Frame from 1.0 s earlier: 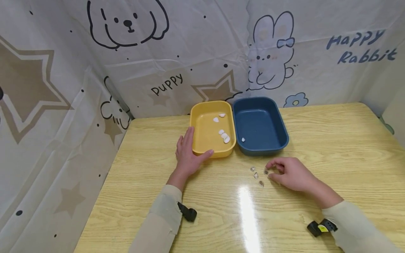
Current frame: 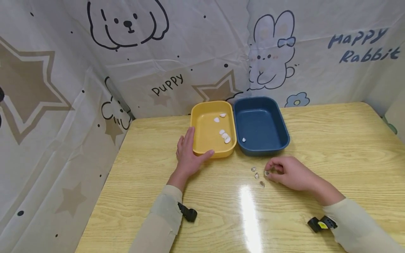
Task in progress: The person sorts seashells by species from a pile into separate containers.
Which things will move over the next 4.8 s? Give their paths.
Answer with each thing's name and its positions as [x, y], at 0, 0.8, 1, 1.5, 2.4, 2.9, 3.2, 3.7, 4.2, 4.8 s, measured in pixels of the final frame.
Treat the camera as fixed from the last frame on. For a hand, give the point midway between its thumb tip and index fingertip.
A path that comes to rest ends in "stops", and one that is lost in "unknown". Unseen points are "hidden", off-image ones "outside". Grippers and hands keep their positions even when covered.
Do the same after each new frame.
small whitish spiral seashell: [266, 174] [260, 143] [257, 134] [254, 120] [241, 120] stops
right hand: [264, 173] [258, 145] [256, 135] [253, 121] [250, 121] [251, 120] [252, 125] [252, 141] [251, 153] [254, 163]

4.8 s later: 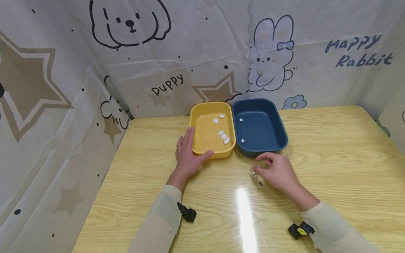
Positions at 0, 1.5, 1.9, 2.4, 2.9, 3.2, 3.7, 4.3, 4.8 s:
small whitish spiral seashell: [252, 170] [252, 169] [254, 167] [253, 160] [255, 144] [253, 135] [250, 124] [249, 121] [249, 121]
right hand: [253, 164] [251, 168] [252, 167] [252, 160] [253, 145] [252, 135] [249, 125] [249, 122] [247, 121]

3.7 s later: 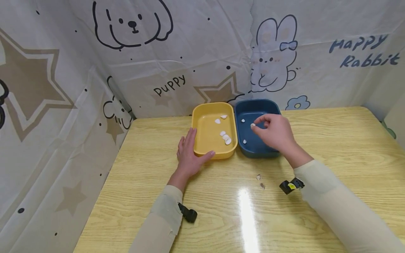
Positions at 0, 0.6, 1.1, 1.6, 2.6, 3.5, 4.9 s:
small whitish spiral seashell: [252, 125] [251, 122] [251, 122] [251, 123] [252, 136] stops
right hand: [251, 126] [251, 122] [250, 122] [250, 123] [250, 124] [252, 143] [256, 172]

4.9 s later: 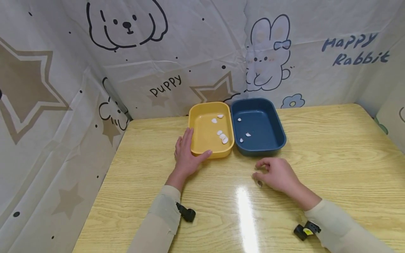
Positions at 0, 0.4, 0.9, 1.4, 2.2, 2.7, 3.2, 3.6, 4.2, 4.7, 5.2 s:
small cream spiral seashell: [255, 175] [256, 175] [256, 173] [255, 165] [254, 133] [249, 123] [246, 120] [247, 120] [244, 127] stops
right hand: [253, 170] [254, 174] [254, 172] [253, 165] [252, 135] [248, 124] [245, 120] [246, 120] [246, 120] [248, 119] [250, 132]

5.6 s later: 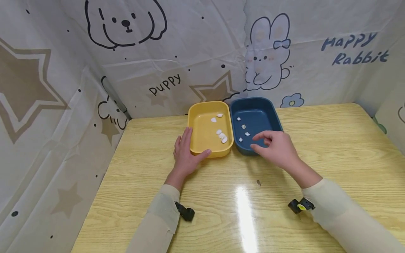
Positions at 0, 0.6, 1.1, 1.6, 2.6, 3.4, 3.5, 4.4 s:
small brownish pointed seashell: [259, 183] [259, 183] [259, 183] [259, 183] [257, 178] [256, 177] [256, 176] [255, 153]
right hand: [251, 144] [255, 163] [258, 174] [255, 179] [256, 177] [255, 176] [256, 175] [256, 155]

